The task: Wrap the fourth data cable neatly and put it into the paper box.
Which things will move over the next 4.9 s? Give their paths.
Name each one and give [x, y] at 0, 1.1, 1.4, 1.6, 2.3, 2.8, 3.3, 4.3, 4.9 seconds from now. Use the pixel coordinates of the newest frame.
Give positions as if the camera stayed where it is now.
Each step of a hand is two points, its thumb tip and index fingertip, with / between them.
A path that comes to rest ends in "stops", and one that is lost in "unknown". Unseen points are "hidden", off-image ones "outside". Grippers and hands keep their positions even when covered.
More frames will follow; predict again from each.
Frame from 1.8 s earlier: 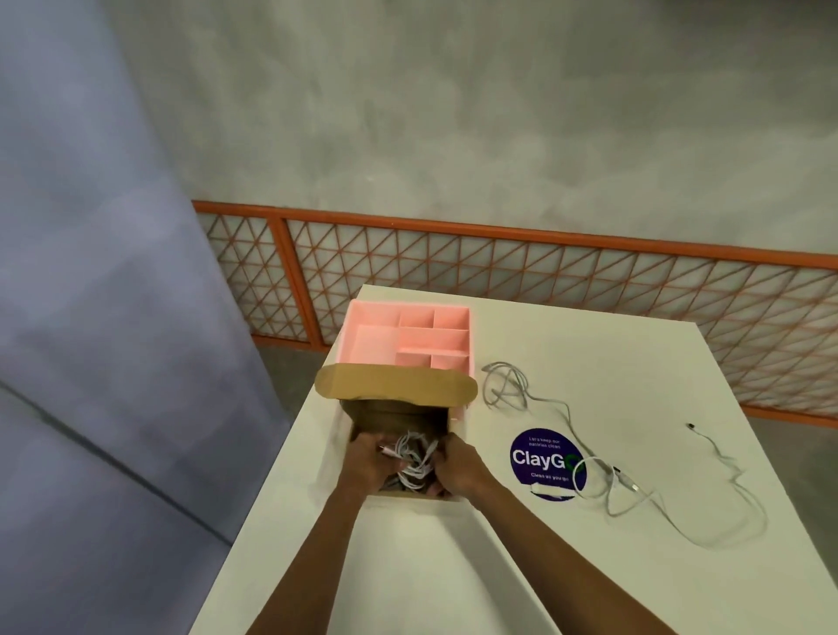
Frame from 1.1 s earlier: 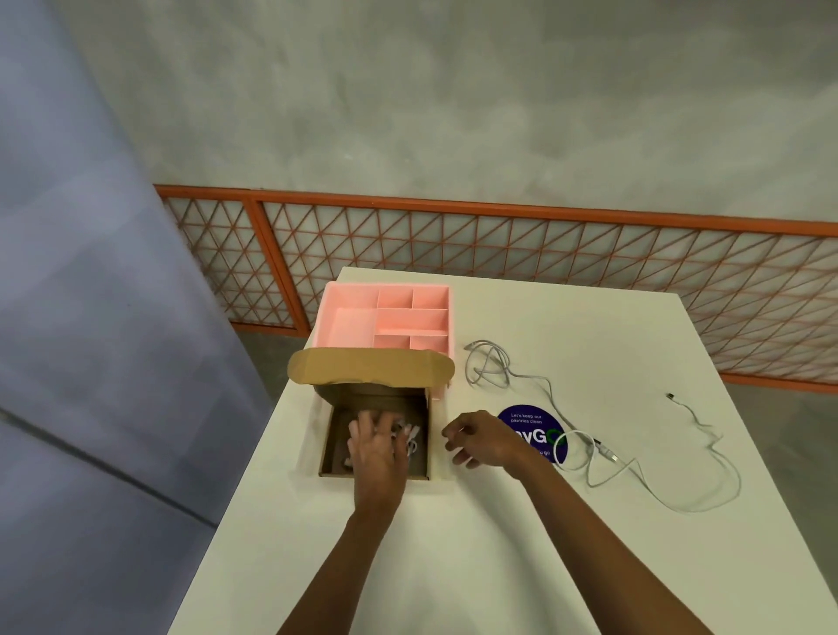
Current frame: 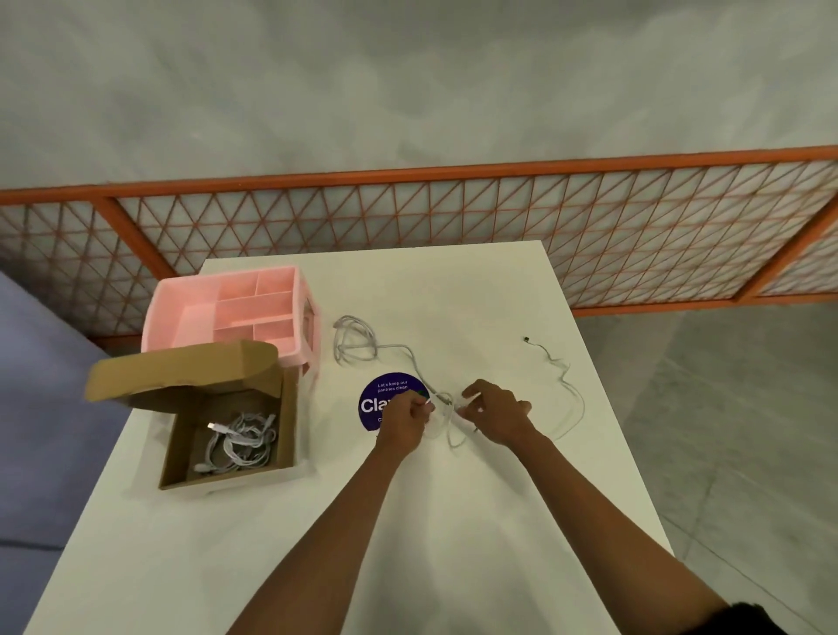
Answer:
white USB data cable: [478, 422] [244, 321] [249, 320] [231, 328] [204, 442] [177, 380] [192, 354] [226, 388] [196, 415]
left hand: [424, 405]/[427, 409] [253, 289]/[288, 324] [253, 310]/[289, 343] [229, 294]/[295, 301] [215, 276]/[273, 273] [249, 296]/[320, 317] [245, 292]/[305, 301] [296, 299]/[342, 309] [260, 314]/[277, 335]
right hand: [460, 405]/[466, 399] [330, 261]/[321, 283] [334, 241]/[325, 264] [331, 249]/[323, 270] [265, 373]/[310, 408] [258, 274]/[295, 296] [312, 261]/[323, 298] [283, 297]/[319, 318] [305, 271]/[316, 283]

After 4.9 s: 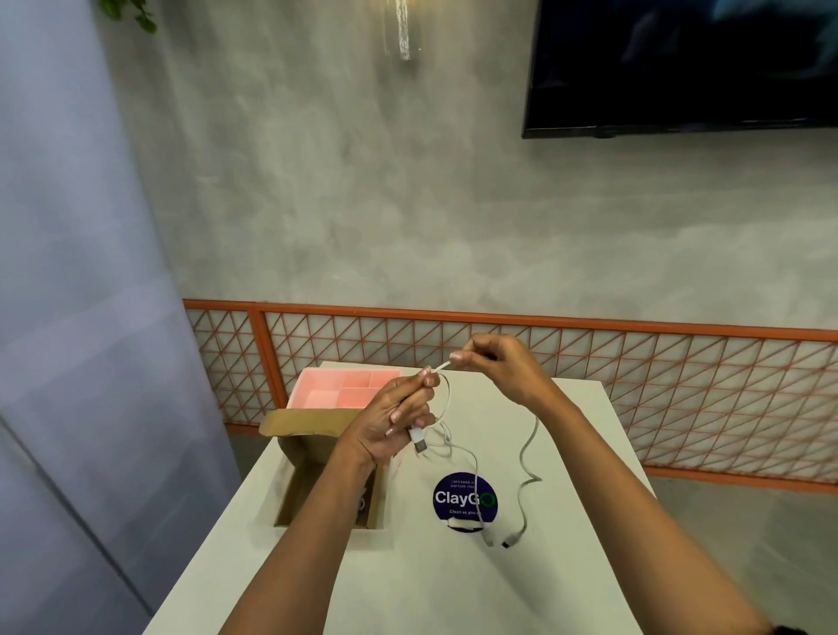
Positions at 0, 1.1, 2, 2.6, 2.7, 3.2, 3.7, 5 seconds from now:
white USB data cable: [435, 390] [421, 400] [453, 404] [453, 407] [455, 409] [437, 386] [450, 395] [439, 387]
left hand: [435, 369]/[435, 386] [432, 364]/[446, 383] [447, 373]/[441, 399] [450, 373]/[461, 395] [451, 377]/[456, 401] [418, 356]/[423, 377] [441, 370]/[438, 393] [426, 359]/[441, 378]
right hand: [450, 356]/[452, 365] [430, 404]/[450, 440] [450, 344]/[459, 388] [446, 353]/[456, 396] [445, 357]/[454, 398] [471, 406]/[462, 412] [469, 375]/[470, 372] [438, 385]/[432, 388]

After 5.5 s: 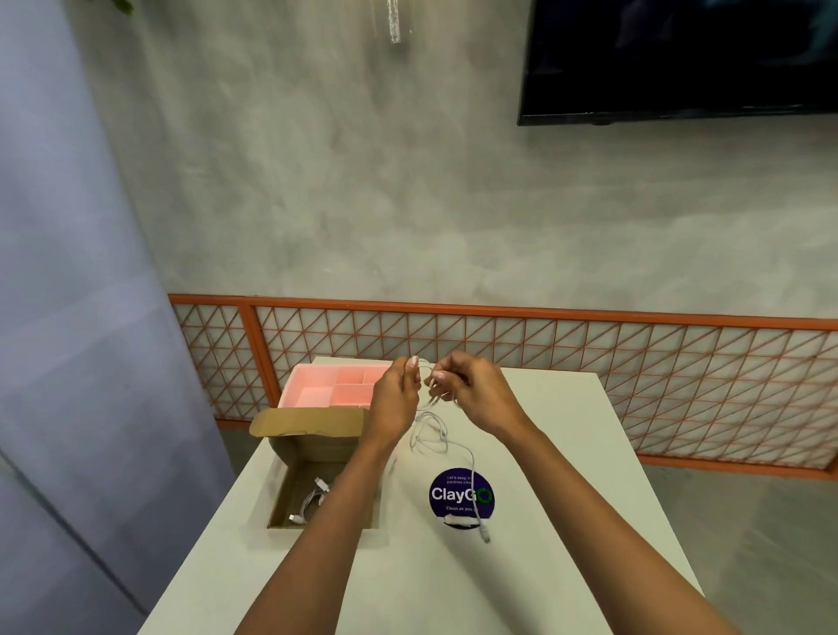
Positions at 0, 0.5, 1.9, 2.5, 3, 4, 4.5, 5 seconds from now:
white USB data cable: [427, 381] [433, 380] [448, 379] [437, 386] [427, 373] [430, 378] [435, 377] [425, 368]
left hand: [413, 357]/[422, 379] [416, 363]/[421, 382] [442, 365]/[446, 384] [431, 364]/[431, 382] [424, 357]/[427, 373] [406, 353]/[423, 375] [442, 358]/[438, 363] [433, 351]/[434, 350]
right hand: [439, 371]/[435, 378] [466, 336]/[454, 348] [456, 354]/[458, 351] [443, 365]/[427, 386] [434, 367]/[436, 367] [470, 346]/[464, 350] [471, 343]/[465, 348] [472, 348]/[455, 351]

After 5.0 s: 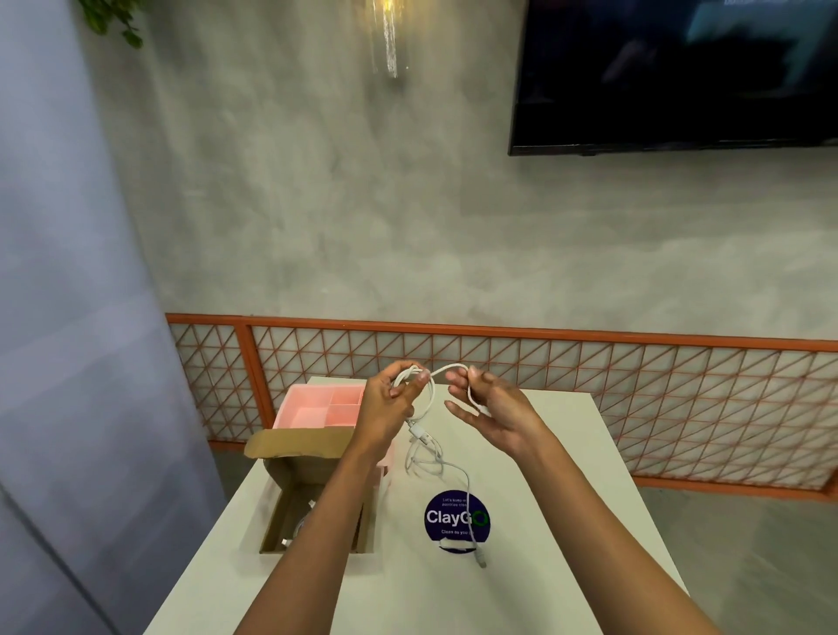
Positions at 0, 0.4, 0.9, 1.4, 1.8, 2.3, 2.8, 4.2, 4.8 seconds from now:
white USB data cable: [420, 389] [420, 396] [425, 397] [411, 396] [398, 392] [403, 390] [417, 403] stops
left hand: [428, 372]/[429, 371] [427, 381]/[431, 382] [429, 384]/[432, 384] [418, 379]/[418, 380] [406, 374]/[406, 377] [407, 371]/[403, 371] [412, 378]/[412, 387] [433, 387]/[435, 388] [436, 386]/[435, 391]
right hand: [466, 369]/[450, 372] [452, 391]/[463, 387] [433, 401]/[431, 399] [408, 416]/[409, 426] [413, 394]/[412, 411] [449, 373]/[433, 381] [455, 368]/[443, 381] [436, 386]/[435, 384] [428, 398]/[426, 393]

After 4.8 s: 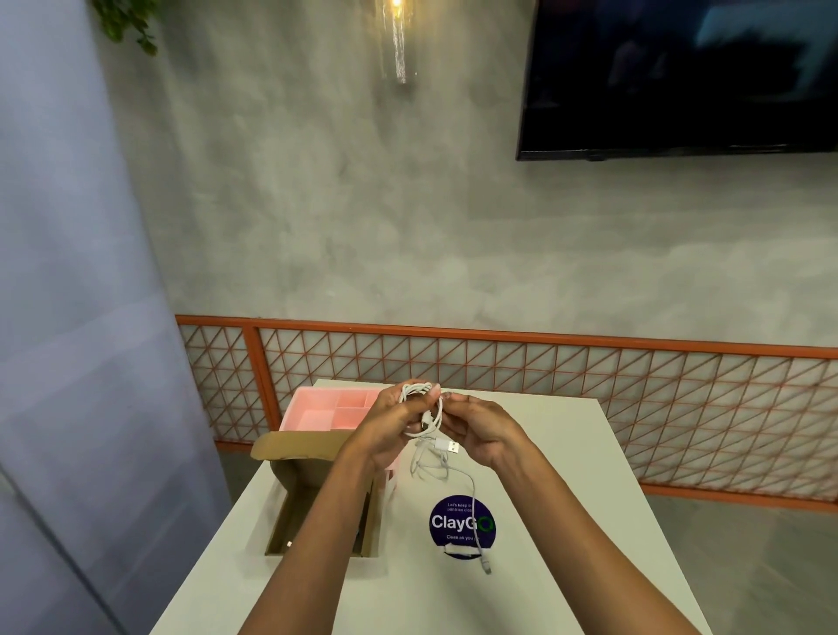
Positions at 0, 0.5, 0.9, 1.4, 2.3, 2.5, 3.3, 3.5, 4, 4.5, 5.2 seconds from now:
white USB data cable: [423, 408] [416, 404] [413, 398] [405, 399] [415, 403] [410, 402] [431, 407] [431, 403] [435, 398] [429, 396] [424, 401]
left hand: [443, 390]/[442, 395] [429, 388]/[427, 388] [430, 384]/[423, 386] [417, 379]/[414, 381] [431, 398]/[419, 385] [427, 398]/[418, 387] [432, 405]/[434, 406] [427, 398]/[425, 413] [427, 391]/[424, 393] [421, 381]/[418, 389] [412, 385]/[418, 394]
right hand: [435, 402]/[433, 398] [432, 390]/[422, 408] [428, 400]/[431, 408] [433, 395]/[432, 399] [442, 410]/[438, 401] [423, 415]/[422, 406] [445, 410]/[445, 410] [445, 407]/[448, 406] [449, 407]/[449, 406] [436, 402]/[430, 406] [433, 412]/[426, 404]

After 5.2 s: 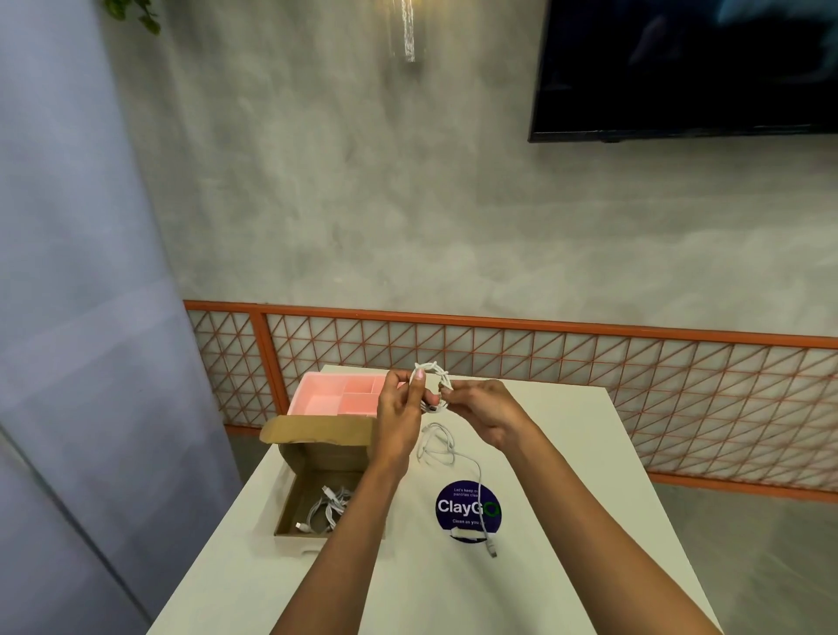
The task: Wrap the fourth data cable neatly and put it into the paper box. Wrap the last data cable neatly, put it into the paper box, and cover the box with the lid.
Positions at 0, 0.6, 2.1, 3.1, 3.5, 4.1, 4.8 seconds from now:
white USB data cable: [432, 386] [426, 389] [327, 504] [319, 482] stops
light grey data cable: [441, 446] [441, 446] [441, 446] [441, 446] [441, 446] [441, 446] [453, 470]
left hand: [420, 371]/[426, 380] [412, 375]/[421, 383] [297, 496]/[305, 492] [262, 505]/[268, 499] [312, 484]/[314, 487] [443, 475]/[445, 485] [436, 448]/[442, 456]
right hand: [441, 397]/[434, 390] [437, 383]/[436, 363] [336, 499]/[340, 496] [329, 476]/[333, 480] [378, 492]/[369, 494] [489, 469]/[489, 459] [467, 451]/[461, 455]

